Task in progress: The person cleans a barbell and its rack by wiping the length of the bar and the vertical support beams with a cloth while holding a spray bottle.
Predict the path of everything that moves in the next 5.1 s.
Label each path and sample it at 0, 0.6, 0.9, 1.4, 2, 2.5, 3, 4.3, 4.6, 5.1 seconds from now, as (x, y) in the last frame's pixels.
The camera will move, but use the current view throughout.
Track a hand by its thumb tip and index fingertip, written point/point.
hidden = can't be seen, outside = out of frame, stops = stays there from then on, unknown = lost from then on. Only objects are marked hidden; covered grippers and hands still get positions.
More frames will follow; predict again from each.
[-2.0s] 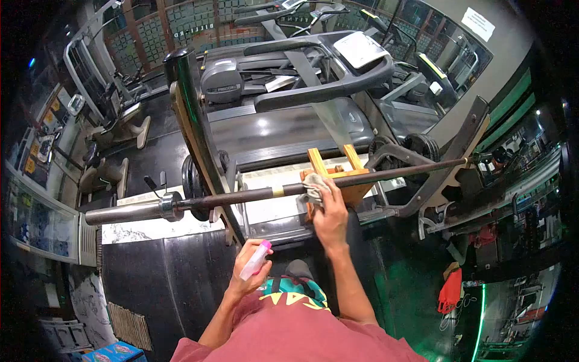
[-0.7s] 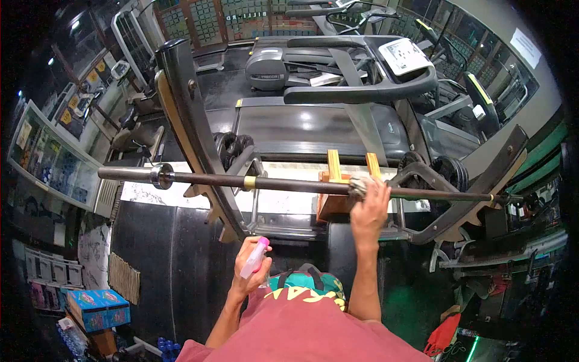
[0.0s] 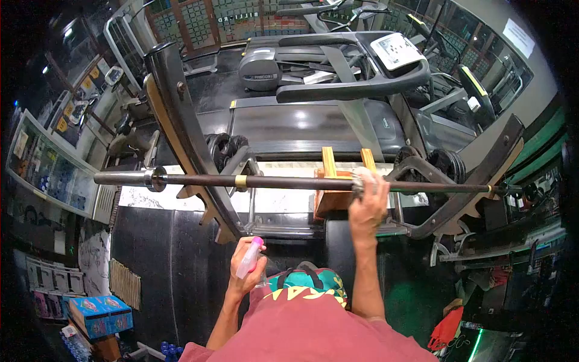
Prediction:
clear spray bottle with pink nozzle: (249, 260) (256, 258) (250, 263) (242, 266) (213, 254) (200, 247) (204, 206) (193, 148) (220, 174) (237, 205)
grey cleaning cloth: (362, 181) (363, 183) (275, 184) (269, 179) (227, 224) (272, 170) (322, 105) (265, 60) (170, 45) (189, 165)
left hand: (264, 259)/(263, 249) (272, 258)/(269, 247) (266, 262)/(264, 251) (253, 258)/(247, 249) (226, 254)/(206, 234) (206, 232)/(199, 229) (233, 195)/(209, 184) (196, 135)/(192, 131) (224, 159)/(221, 157) (243, 189)/(240, 189)
right hand: (362, 192)/(364, 173) (358, 194)/(366, 177) (277, 190)/(270, 174) (287, 191)/(279, 161) (243, 228)/(231, 210) (291, 181)/(279, 153) (329, 96)/(318, 87) (275, 56)/(263, 44) (180, 51)/(166, 32) (207, 168)/(188, 169)

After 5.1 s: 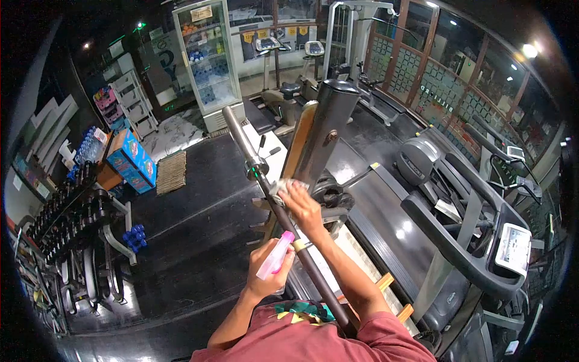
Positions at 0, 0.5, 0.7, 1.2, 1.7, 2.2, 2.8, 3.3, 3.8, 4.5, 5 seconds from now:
clear spray bottle with pink nozzle: (275, 258) (272, 265) (273, 264) (275, 261) (275, 268) (273, 263) (272, 262) (271, 265) (263, 268) (274, 271) (265, 271)
grey cleaning cloth: (286, 189) (314, 150) (303, 204) (325, 160) (360, 116) (326, 176) (313, 125) (317, 157) (279, 190) (322, 78) (357, 85)
left hand: (291, 255)/(290, 252) (287, 260)/(286, 257) (288, 259)/(286, 257) (289, 255)/(290, 253) (291, 262)/(290, 260) (285, 258)/(287, 255) (284, 256)/(285, 253) (284, 259)/(285, 256) (278, 264)/(277, 260) (286, 265)/(288, 263) (279, 265)/(279, 262)
right hand: (295, 205)/(282, 191) (318, 165)/(313, 150) (306, 218)/(305, 202) (323, 177)/(330, 156) (361, 127)/(375, 104) (327, 188)/(330, 170) (325, 143)/(319, 127) (324, 170)/(330, 146) (289, 201)/(285, 184) (335, 92)/(331, 68) (361, 89)/(358, 77)

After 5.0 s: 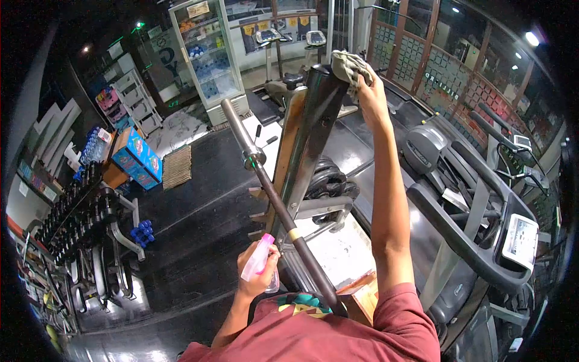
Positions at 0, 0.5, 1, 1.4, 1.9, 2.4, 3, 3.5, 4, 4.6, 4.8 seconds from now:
clear spray bottle with pink nozzle: (261, 261) (262, 262) (253, 269) (260, 270) (255, 271) (259, 268) (260, 266) (255, 269) (245, 270) (251, 264) (256, 265)
grey cleaning cloth: (350, 70) (306, 191) (342, 91) (293, 192) (307, 173) (306, 114) (304, 175) (322, 164) (295, 216) (293, 170) (291, 209)
left hand: (275, 255)/(274, 252) (276, 257)/(275, 254) (269, 263)/(268, 261) (274, 264)/(275, 261) (270, 266)/(269, 261) (275, 262)/(275, 260) (275, 260)/(275, 256) (269, 263)/(269, 261) (258, 264)/(256, 260) (265, 259)/(263, 256) (270, 259)/(269, 257)
right hand: (355, 73)/(351, 61) (313, 199)/(316, 185) (350, 111)/(349, 82) (305, 203)/(295, 191) (312, 185)/(307, 170) (323, 138)/(308, 109) (314, 187)/(307, 168) (322, 183)/(323, 163) (301, 229)/(295, 215) (297, 186)/(292, 177) (300, 222)/(291, 213)

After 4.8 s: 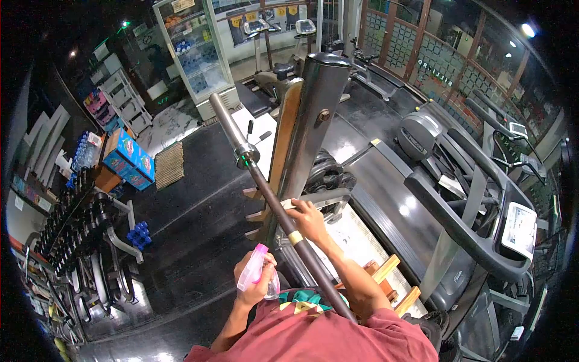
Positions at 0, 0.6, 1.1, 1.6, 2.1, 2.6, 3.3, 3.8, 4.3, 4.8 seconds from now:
clear spray bottle with pink nozzle: (256, 271) (258, 267) (254, 268) (254, 262) (244, 270) (240, 278) stops
grey cleaning cloth: (289, 206) (300, 191) (354, 77) (317, 172) (328, 138) (348, 106) (297, 185) (302, 98) (289, 191) (290, 65)
left hand: (270, 264)/(269, 261) (275, 261)/(273, 258) (269, 261)/(267, 258) (268, 256)/(266, 252) (257, 264)/(255, 260) (254, 271)/(251, 267) (258, 275)/(256, 272) stops
right hand: (298, 219)/(289, 210) (299, 205)/(296, 189) (350, 90)/(356, 68) (318, 175)/(319, 157) (325, 162)/(327, 133) (344, 121)/(355, 100) (308, 202)/(296, 182) (313, 126)/(306, 95) (299, 206)/(291, 185) (298, 77)/(285, 63)

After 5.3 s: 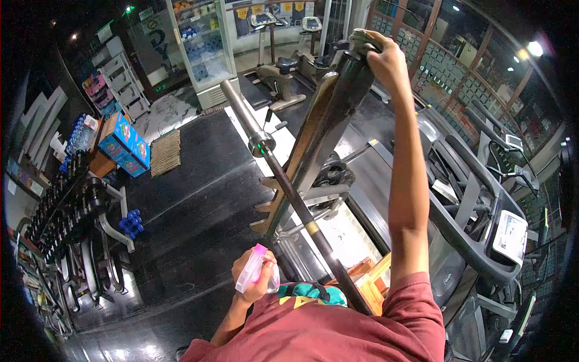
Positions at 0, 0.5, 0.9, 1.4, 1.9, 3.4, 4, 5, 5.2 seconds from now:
clear spray bottle with pink nozzle: (254, 271) (267, 273) (273, 277) (274, 278) (274, 277) (261, 282) (247, 274) (247, 245) (247, 248)
grey cleaning cloth: (363, 43) (356, 125) (321, 179) (376, 84) (311, 190) (299, 202) (328, 198) (289, 291) (304, 252)
left hand: (268, 262)/(268, 258) (281, 267)/(281, 263) (285, 268)/(286, 265) (288, 271)/(289, 268) (288, 270)/(288, 266) (275, 275)/(274, 273) (263, 274)/(264, 270) (258, 241)/(257, 239) (257, 245)/(257, 243)
right hand: (372, 52)/(364, 30) (355, 115)/(359, 99) (319, 174)/(316, 161) (371, 87)/(374, 70) (311, 180)/(307, 175) (299, 212)/(295, 203) (337, 204)/(333, 182) (292, 294)/(301, 284) (304, 255)/(313, 247)

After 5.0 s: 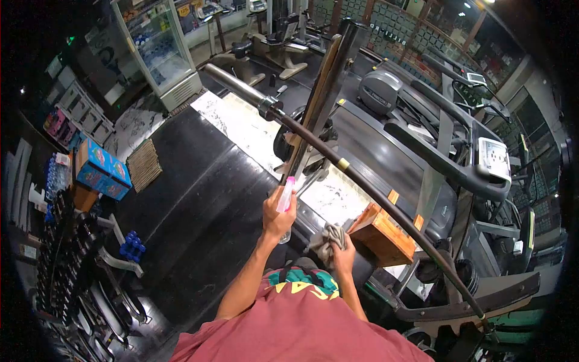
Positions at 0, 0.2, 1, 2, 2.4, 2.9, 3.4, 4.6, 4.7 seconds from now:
clear spray bottle with pink nozzle: (285, 202) (283, 206) (264, 229) (266, 230) (264, 232) (258, 234) (255, 234) (256, 240) (255, 241)
grey cleaning cloth: (327, 241) (326, 202) (289, 190) (291, 173) (267, 184) (294, 154) (284, 146) (291, 164) (289, 169)
left hand: (294, 195)/(293, 193) (292, 201)/(292, 198) (272, 223)/(271, 219) (274, 224)/(272, 220) (273, 226)/(270, 223) (267, 228)/(265, 224) (265, 226)/(263, 223) (265, 231)/(264, 228) (265, 233)/(263, 230)
right hand: (331, 242)/(335, 231) (327, 204)/(332, 195) (294, 190)/(296, 179) (289, 172)/(292, 162) (278, 181)/(277, 170) (298, 148)/(298, 142) (286, 166)/(287, 149) (289, 173)/(293, 160) (288, 179)/(292, 166)

